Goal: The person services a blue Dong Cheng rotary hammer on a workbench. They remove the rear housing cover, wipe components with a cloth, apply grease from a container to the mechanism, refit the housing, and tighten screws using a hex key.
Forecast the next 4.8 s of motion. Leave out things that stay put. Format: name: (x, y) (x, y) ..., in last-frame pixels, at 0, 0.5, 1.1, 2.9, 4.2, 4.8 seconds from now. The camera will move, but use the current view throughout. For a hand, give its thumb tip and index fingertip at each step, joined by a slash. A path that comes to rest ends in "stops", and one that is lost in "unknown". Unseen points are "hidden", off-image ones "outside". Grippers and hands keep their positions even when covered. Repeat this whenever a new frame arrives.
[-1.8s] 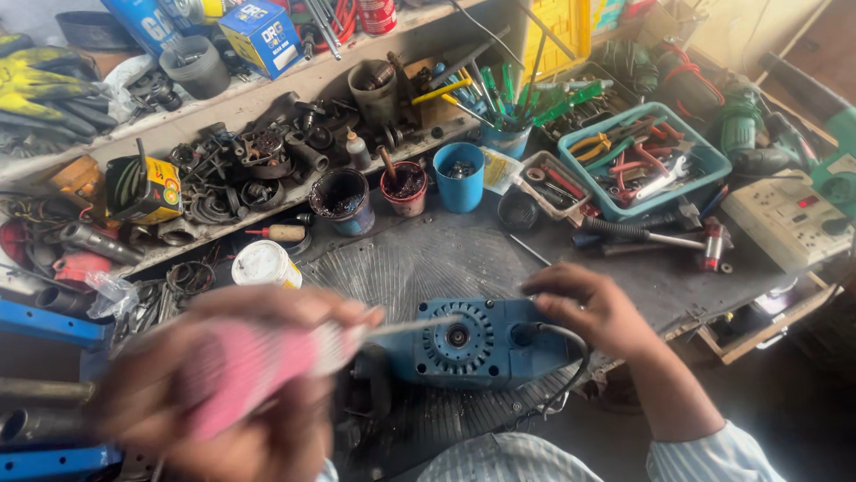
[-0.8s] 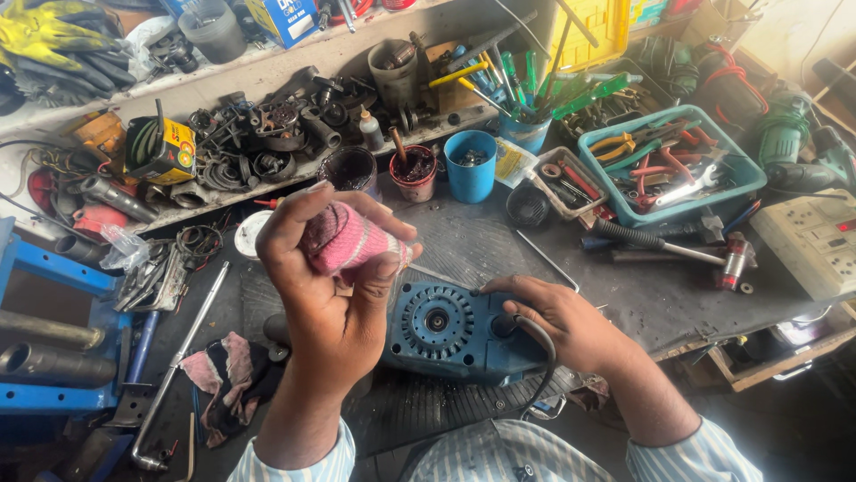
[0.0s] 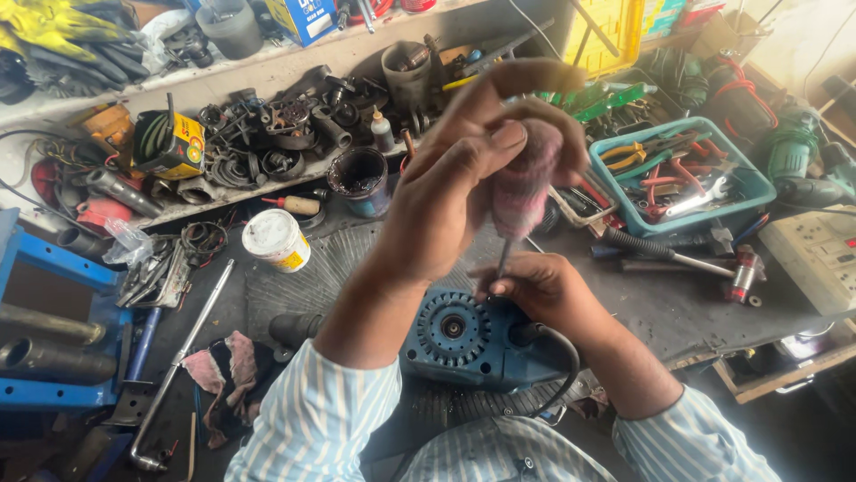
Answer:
screwdriver with pink cloth-wrapped handle: (519, 201) (530, 194) (509, 202) (587, 213) hidden (534, 215)
left hand: (504, 117)/(560, 85) (519, 267)/(517, 257) (512, 270)/(513, 264) (597, 175)/(616, 176) (537, 157)/(552, 174) (573, 146)/(582, 189)

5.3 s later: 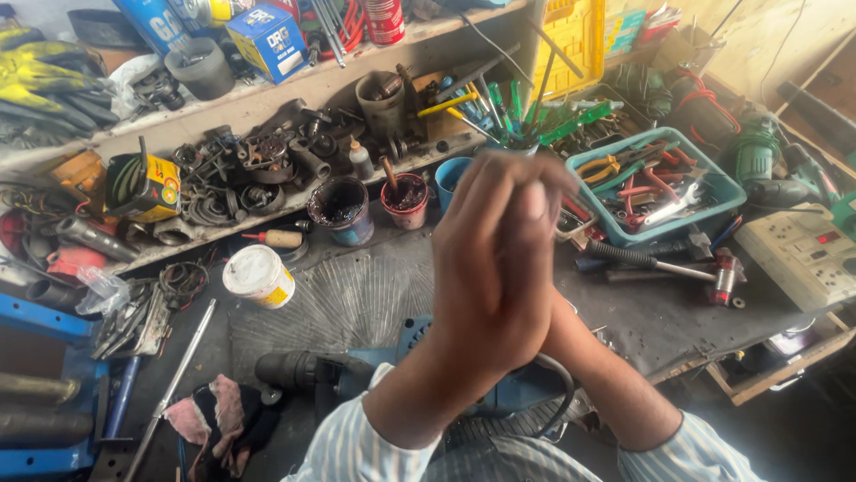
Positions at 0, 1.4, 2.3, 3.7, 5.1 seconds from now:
screwdriver with pink cloth-wrapped handle: hidden hidden (519, 242) hidden (228, 260)
left hand: (518, 188)/(541, 221) (529, 150)/(564, 176) (526, 136)/(554, 211) (555, 210)/(540, 242) (321, 279)/(367, 277)
right hand: (492, 322)/(484, 307) (496, 320)/(482, 308) (492, 323)/(483, 303) (495, 328)/(486, 312) (540, 290)/(496, 258)

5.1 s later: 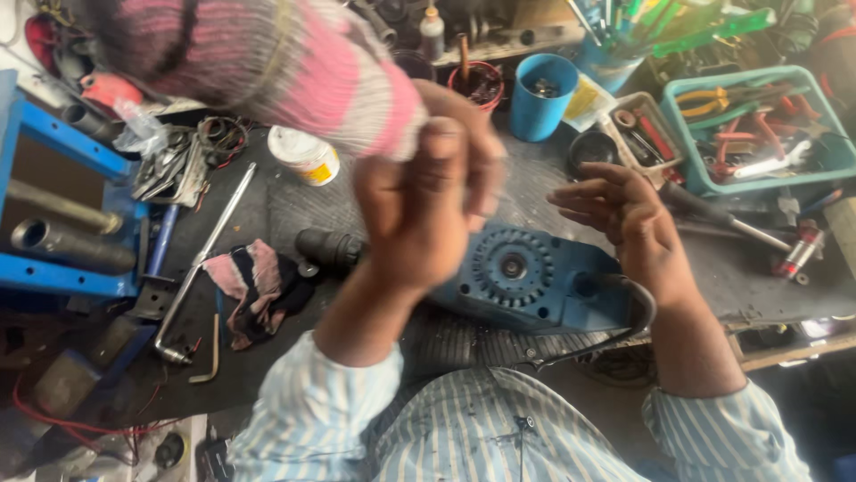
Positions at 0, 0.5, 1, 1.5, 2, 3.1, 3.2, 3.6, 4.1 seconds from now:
blue Dong Cheng rotary hammer: (502, 278) (502, 278) (502, 278) (502, 278) (502, 278) (499, 278) (503, 280) (505, 273) (491, 262)
screwdriver with pink cloth-wrapped handle: (334, 94) (271, 266) (256, 272) stops
small round metal nut: (308, 268) (308, 268) (308, 268) (314, 299) (325, 257) (486, 252) stops
left hand: (451, 139)/(493, 152) (277, 296)/(267, 283) (328, 282)/(296, 263) (329, 307)/(310, 282) (342, 269)/(334, 233) (498, 300)/(469, 250) (463, 301)/(428, 253) (490, 291)/(449, 223) (506, 321)/(449, 252)
right hand: (651, 215)/(589, 172) (622, 190)/(604, 194) (622, 190)/(612, 197) (598, 209)/(594, 204) (591, 214)/(583, 212) (700, 232)/(657, 239) (696, 260)/(647, 269) (687, 262)/(655, 274) (621, 254)/(589, 252)

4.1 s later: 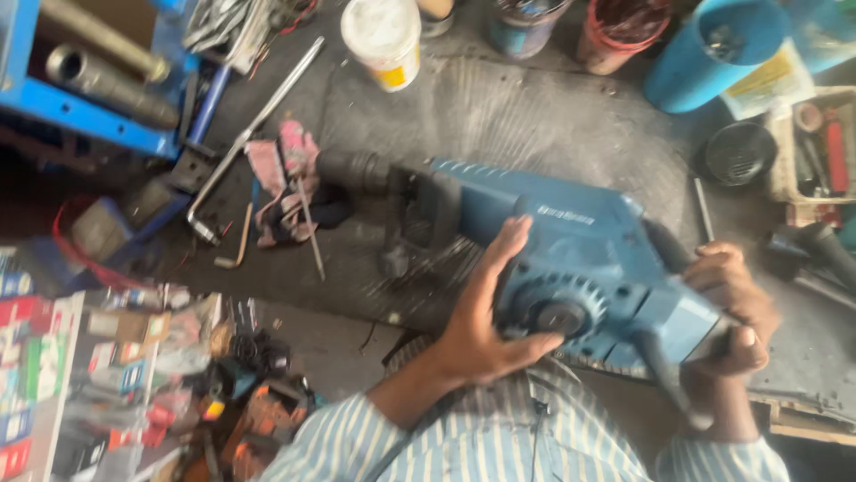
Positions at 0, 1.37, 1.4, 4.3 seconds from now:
blue Dong Cheng rotary hammer: (555, 248) (518, 216) (520, 219) (536, 225)
small round metal nut: (560, 320) (480, 388) (479, 389) (484, 416)
left hand: (555, 345)/(518, 243) (499, 338)/(485, 288) (498, 338)/(485, 289) unknown
right hand: (738, 324)/(689, 295) (510, 359)/(529, 351) (512, 357)/(530, 347) (488, 427)/(488, 404)

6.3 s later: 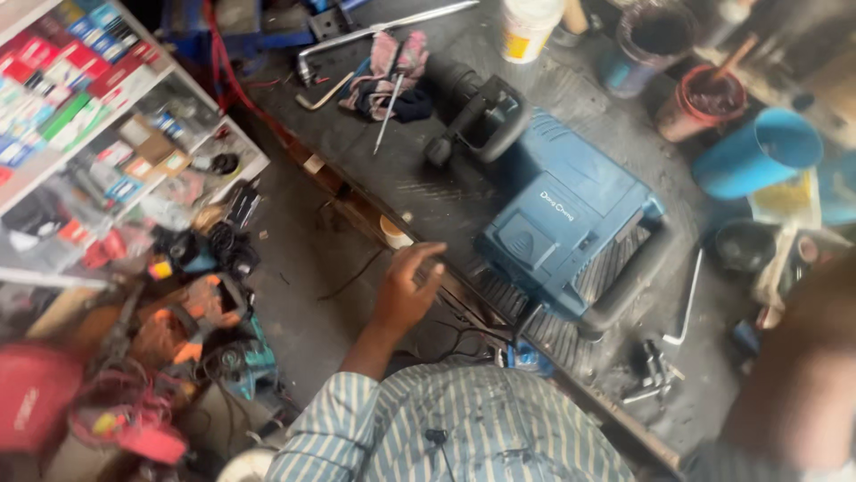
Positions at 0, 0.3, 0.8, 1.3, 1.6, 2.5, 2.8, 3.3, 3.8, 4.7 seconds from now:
green-handled screwdriver with yellow shaft: hidden (535, 328) (486, 319) (497, 301) (501, 297) (508, 294) (514, 312) (502, 285) (501, 282) (733, 443)
left hand: (444, 271)/(443, 244) (492, 298)/(485, 216) (498, 287)/(499, 211) (495, 289)/(500, 212) (486, 288)/(520, 213) (490, 288)/(517, 215) (491, 285)/(518, 214) (502, 290)/(514, 214) (497, 291)/(513, 218) (496, 275)/(516, 212)
right hand: (847, 302)/outside (587, 404)/(589, 387) (458, 385)/(456, 374) (486, 345)/(479, 345) (506, 331)/(492, 337) (540, 314)/(511, 326) (552, 352)/(519, 354) (534, 292)/(503, 316) (541, 274)/(506, 307) (666, 462)/(672, 461)

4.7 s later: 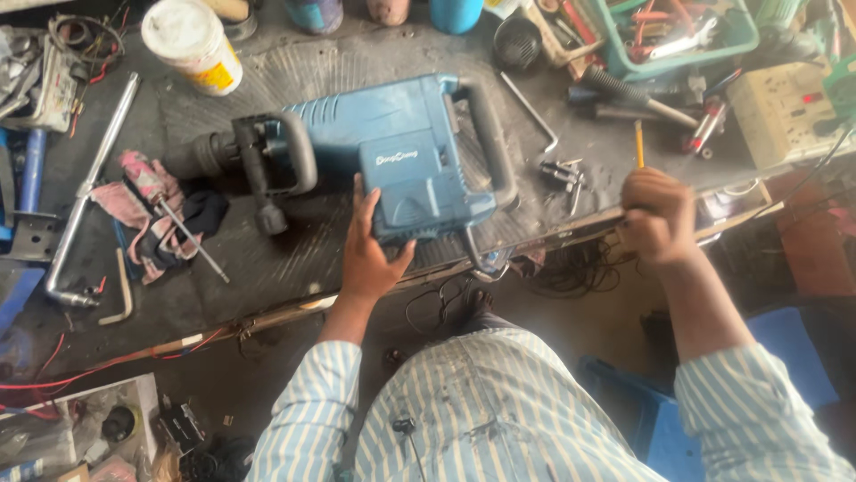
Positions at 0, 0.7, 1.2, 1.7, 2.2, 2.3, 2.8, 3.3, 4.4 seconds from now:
small round metal nut: hidden hidden (507, 236) (459, 250) (410, 295) (411, 296) (441, 286) (417, 268) hidden
green-handled screwdriver with yellow shaft: (639, 158) (592, 140) stops
short thick hex key: (126, 292) (126, 292) (126, 292) (123, 281) (240, 287) (351, 320) (416, 319) (426, 294) (435, 293)
left hand: (414, 238)/(374, 188) (408, 251)/(359, 219) (387, 262)/(380, 252) (143, 300)/(109, 296) (218, 313)/(224, 316) (308, 334)/(312, 334) (403, 334)/(413, 341) (430, 303)/(434, 303) (431, 283)/(445, 287)
right hand: (630, 216)/(630, 210) (513, 212)/(512, 184) (517, 229)/(518, 210) (465, 257)/(467, 239) (425, 303)/(426, 293) (424, 309)/(427, 298) (446, 304)/(445, 295) (433, 316)/(432, 280) (439, 320)/(433, 319)

